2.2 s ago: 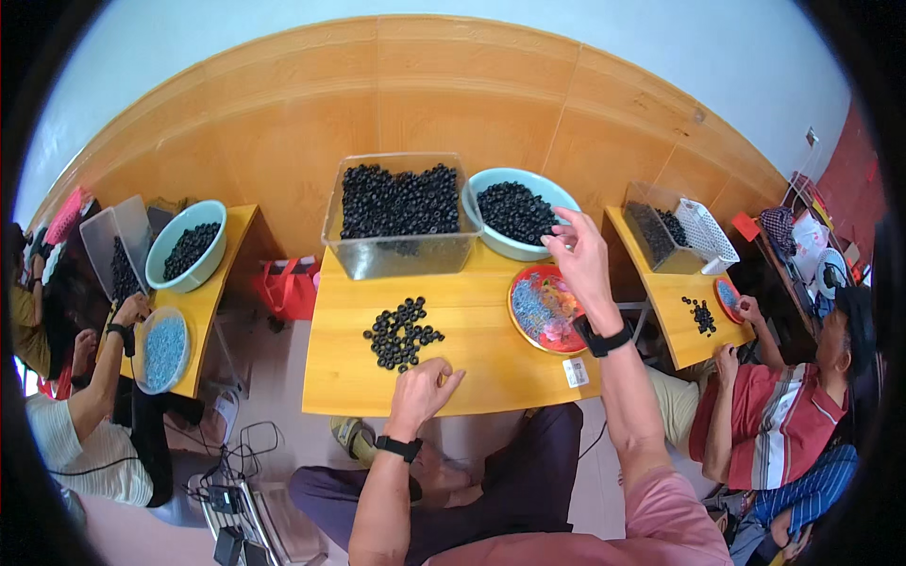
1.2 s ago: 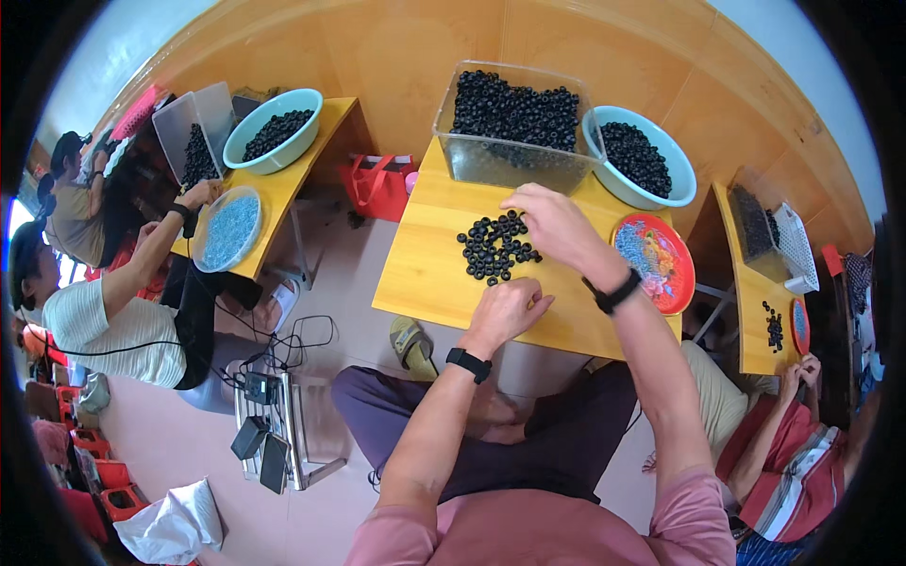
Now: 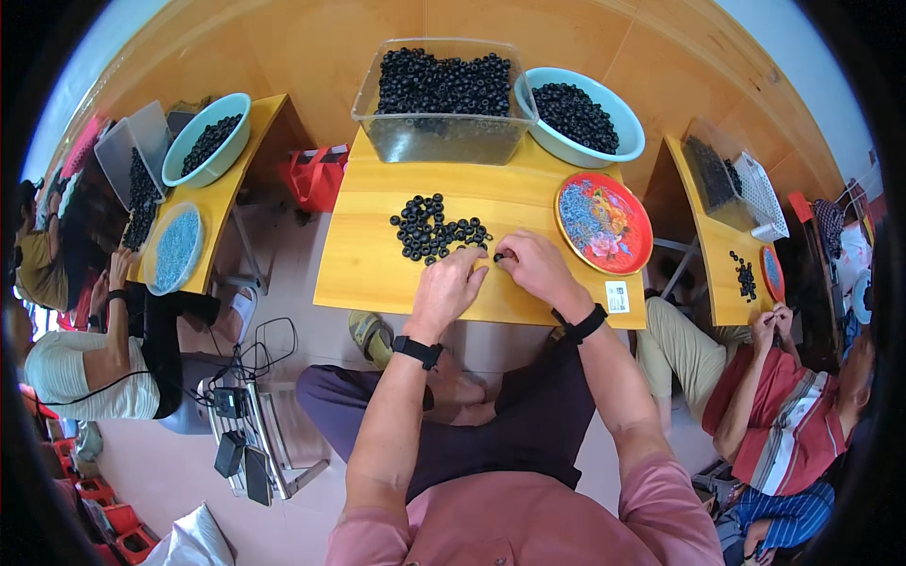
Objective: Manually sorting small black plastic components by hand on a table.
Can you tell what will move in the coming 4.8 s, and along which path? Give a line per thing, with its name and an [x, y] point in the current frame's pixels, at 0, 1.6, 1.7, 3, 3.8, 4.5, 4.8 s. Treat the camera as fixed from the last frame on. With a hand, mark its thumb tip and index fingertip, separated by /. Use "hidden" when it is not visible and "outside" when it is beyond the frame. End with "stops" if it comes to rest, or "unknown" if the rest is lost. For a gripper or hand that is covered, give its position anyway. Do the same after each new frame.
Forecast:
black plastic wheel: [498, 258] [476, 267] stops
small blue pin: hidden hidden hidden hidden [593, 252] [491, 264] [488, 268]
right hand: [506, 262]/[502, 253] [588, 248]/[583, 241] [590, 246]/[585, 239] [608, 248]/[604, 242] [597, 256]/[600, 254] [496, 262]/[496, 252] [492, 264]/[496, 258]

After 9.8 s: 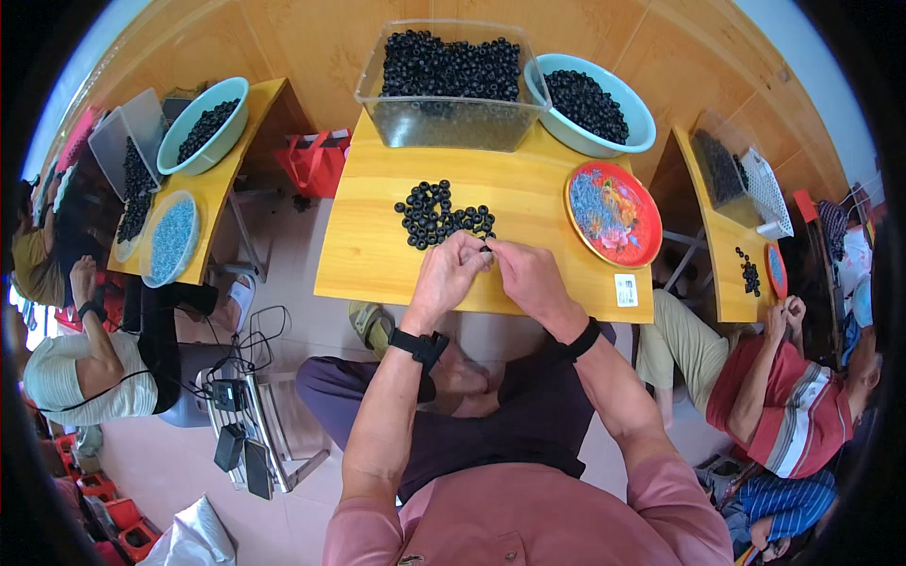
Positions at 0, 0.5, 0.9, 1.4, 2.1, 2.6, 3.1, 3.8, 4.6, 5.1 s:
black plastic wheel: [486, 249] [494, 257] [494, 262] [494, 267] hidden hidden hidden hidden hidden hidden
left hand: [487, 254]/[481, 250] [499, 266]/[487, 249] [506, 271]/[488, 265] [507, 271]/[484, 267] [511, 278]/[492, 267] [493, 261]/[478, 267] [475, 245]/[468, 240] [491, 263]/[488, 248] [488, 262]/[481, 252] [485, 261]/[478, 250]
right hand: [496, 252]/[492, 248] [498, 254]/[502, 252] [497, 262]/[502, 260] [500, 262]/[503, 262] [511, 261]/[512, 262] [554, 186]/[548, 179] [499, 243]/[500, 234] [493, 256]/[490, 244] [609, 238]/[597, 230] [605, 238]/[604, 237]

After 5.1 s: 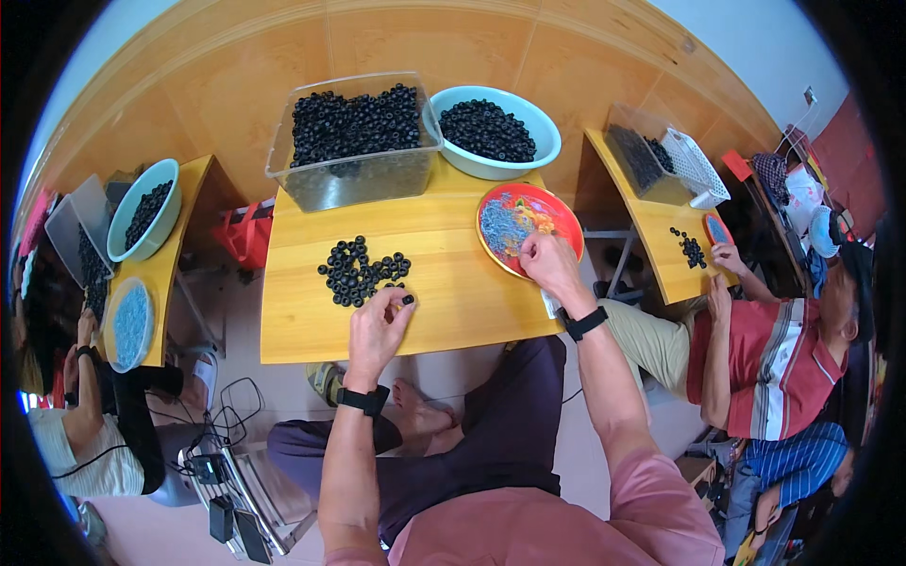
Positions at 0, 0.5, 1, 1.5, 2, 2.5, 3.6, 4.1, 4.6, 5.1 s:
black plastic wheel: [408, 299] [404, 296] [403, 297] [400, 297] [413, 301] [412, 301] [390, 285] [396, 289] [406, 294] [408, 293]
small blue pin: [518, 255] [414, 299] [411, 301] [414, 304] [423, 299] [417, 300] hidden hidden hidden hidden
left hand: [410, 305]/[401, 296] [406, 303]/[399, 293] [405, 303]/[397, 294] [402, 302]/[394, 295] [415, 307]/[405, 300] [414, 306]/[407, 296] [394, 290]/[386, 283] [397, 293]/[391, 283] [408, 300]/[403, 290] [410, 300]/[403, 290]
right hand: [526, 256]/[525, 256] [419, 301]/[424, 296] [411, 307]/[416, 298] [416, 306]/[425, 299] [427, 295]/[434, 293] [422, 299]/[424, 295] [420, 285]/[414, 282] stops

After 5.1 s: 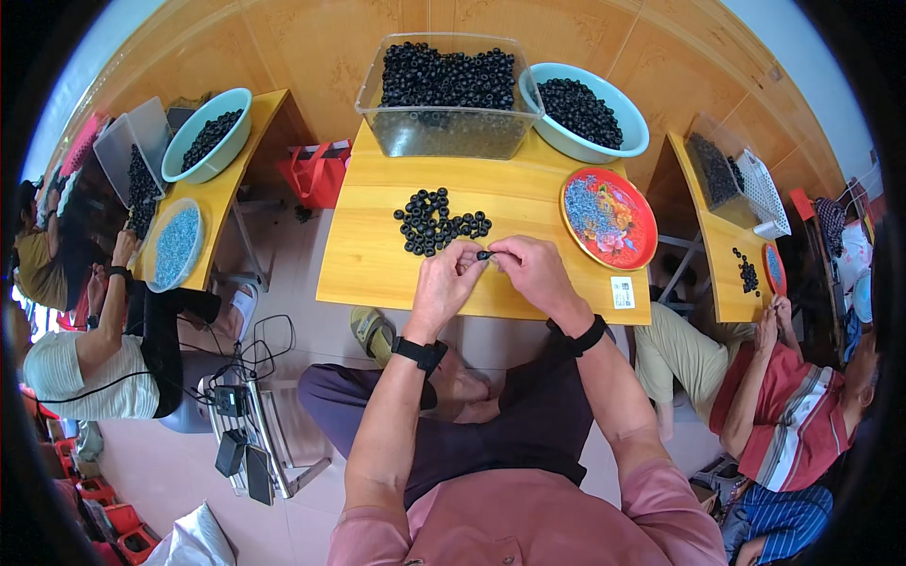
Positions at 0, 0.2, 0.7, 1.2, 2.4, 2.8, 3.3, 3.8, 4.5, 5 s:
black plastic wheel: [483, 255] [483, 257] [483, 258] [485, 257] [488, 256] [493, 275] hidden hidden hidden hidden
left hand: [483, 262]/[477, 251] [484, 263]/[478, 252] [484, 264]/[479, 253] [484, 263]/[479, 253] [492, 265]/[479, 249] [503, 279]/[486, 266] [499, 286]/[486, 275] [501, 284]/[485, 273] [500, 273]/[485, 275] [501, 278]/[484, 282]
right hand: [498, 255]/[495, 249] [498, 255]/[493, 249] [502, 256]/[500, 248] [499, 257]/[493, 249] [496, 249]/[496, 244] [496, 266]/[499, 266] [492, 274]/[497, 274] [495, 272]/[496, 269] [509, 218]/[510, 219] [552, 179]/[549, 171]

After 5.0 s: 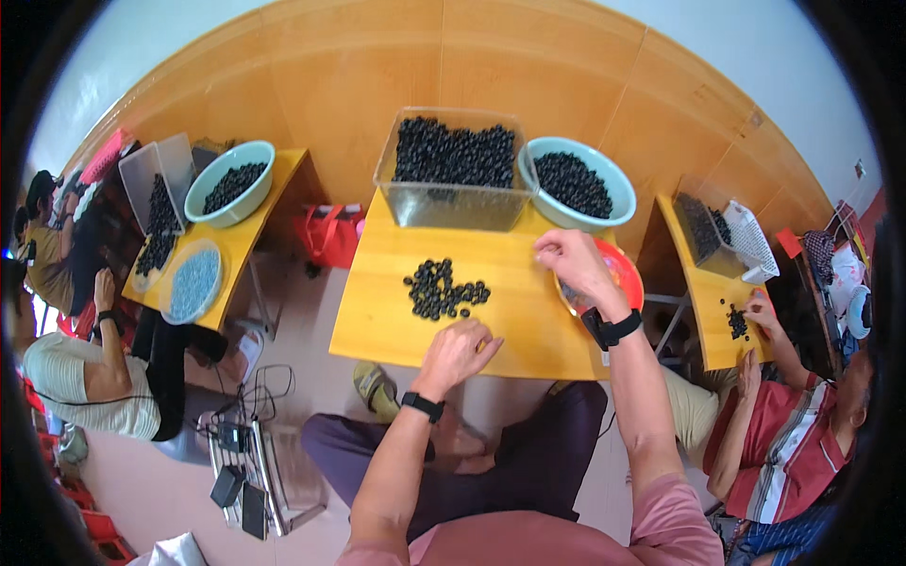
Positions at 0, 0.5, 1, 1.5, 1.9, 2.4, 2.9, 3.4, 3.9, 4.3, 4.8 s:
black plastic wheel: hidden [481, 301] [488, 320] [482, 327] [480, 328] [480, 328] [482, 327] [481, 327] [481, 327] [482, 327] [478, 319]
small blue pin: hidden hidden hidden hidden hidden hidden hidden hidden hidden [595, 311] [531, 311]
left hand: [498, 342]/[482, 346] [495, 341]/[480, 345] [483, 327]/[482, 314] [482, 333]/[479, 322] [479, 332]/[478, 323] [479, 333]/[477, 323] [481, 332]/[479, 323] [479, 332]/[478, 324] [480, 333]/[479, 323] [481, 332]/[479, 324] [476, 325]/[471, 315]
right hand: [544, 251]/[542, 243] [490, 304]/[484, 298] [495, 323]/[492, 312] [501, 326]/[500, 316] [593, 306]/[588, 297] [593, 304]/[589, 301] [598, 297]/[596, 291] [599, 302]/[595, 297] [595, 308]/[593, 306] [599, 306]/[600, 308] [536, 314]/[532, 307]

